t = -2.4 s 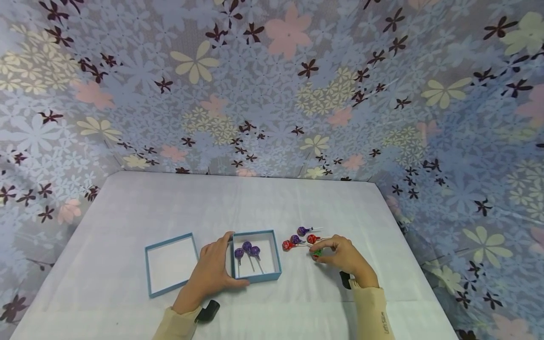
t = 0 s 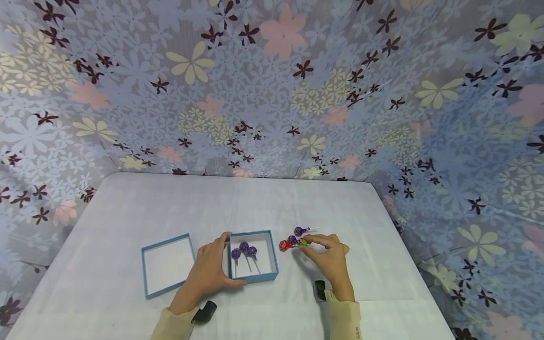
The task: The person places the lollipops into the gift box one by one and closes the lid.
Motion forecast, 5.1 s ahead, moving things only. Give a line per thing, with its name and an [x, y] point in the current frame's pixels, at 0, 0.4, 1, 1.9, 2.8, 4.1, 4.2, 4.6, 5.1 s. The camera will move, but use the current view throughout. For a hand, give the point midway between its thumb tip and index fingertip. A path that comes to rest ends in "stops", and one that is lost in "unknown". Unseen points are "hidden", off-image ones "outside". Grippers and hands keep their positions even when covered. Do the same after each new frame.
green lollipop: [303, 243] [294, 238] [274, 234] [259, 244] [261, 249] stops
right hand: [308, 242] [298, 237] [279, 232] [265, 241] [265, 247] stops

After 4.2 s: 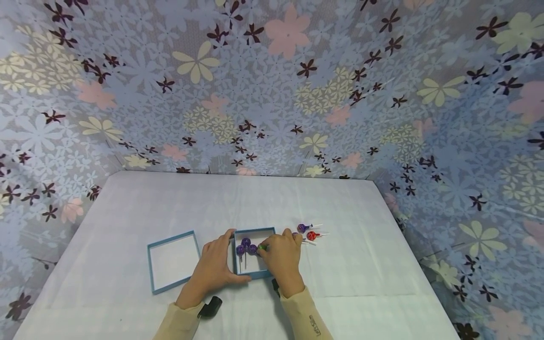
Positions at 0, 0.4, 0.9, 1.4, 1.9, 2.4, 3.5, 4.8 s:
right hand: [267, 246] [267, 247] [268, 246] [286, 231] [316, 230] [319, 233] stops

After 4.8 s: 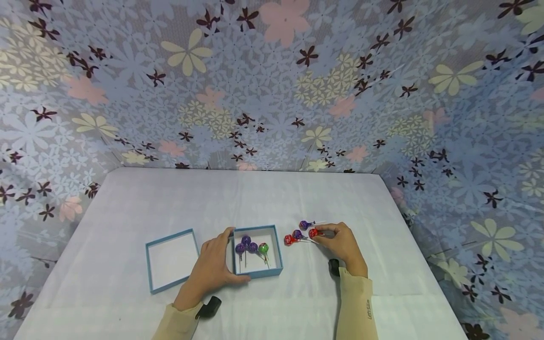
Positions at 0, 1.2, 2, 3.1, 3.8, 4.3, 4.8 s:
red lollipop: [314, 233] [321, 225] [293, 230] [260, 237] [255, 246] stops
right hand: [321, 234] [325, 227] [300, 229] [267, 237] [261, 245] [261, 248] [263, 250]

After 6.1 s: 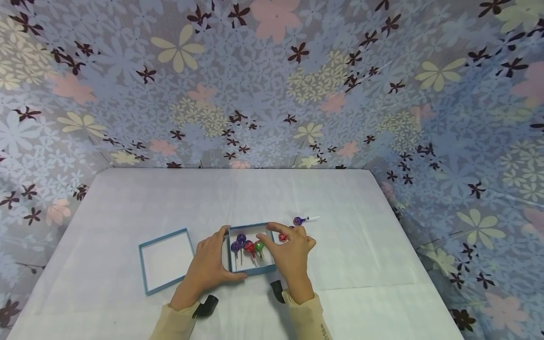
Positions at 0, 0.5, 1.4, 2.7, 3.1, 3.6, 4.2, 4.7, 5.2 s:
right hand: [269, 229] [281, 229] [290, 234] [288, 234] [288, 235] [289, 235] [288, 235] [288, 231] [282, 228]

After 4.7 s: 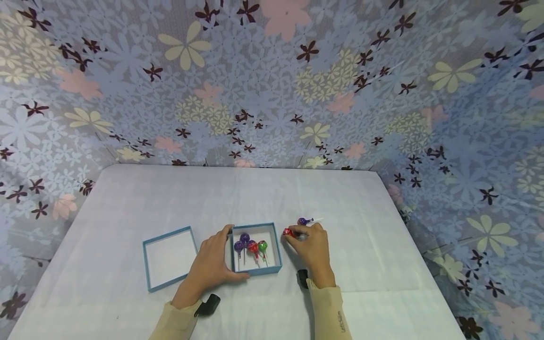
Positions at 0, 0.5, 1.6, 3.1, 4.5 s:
red lollipop: [287, 232] [282, 230] [281, 225] [260, 246] [257, 248]
right hand: [293, 232] [287, 229] [285, 225] [264, 244] [264, 246]

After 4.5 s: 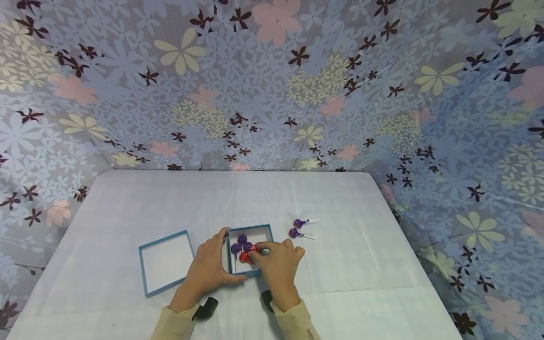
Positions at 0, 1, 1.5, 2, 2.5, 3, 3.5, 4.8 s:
right hand: [259, 247] [259, 246] [259, 247] [293, 225] [297, 228] stops

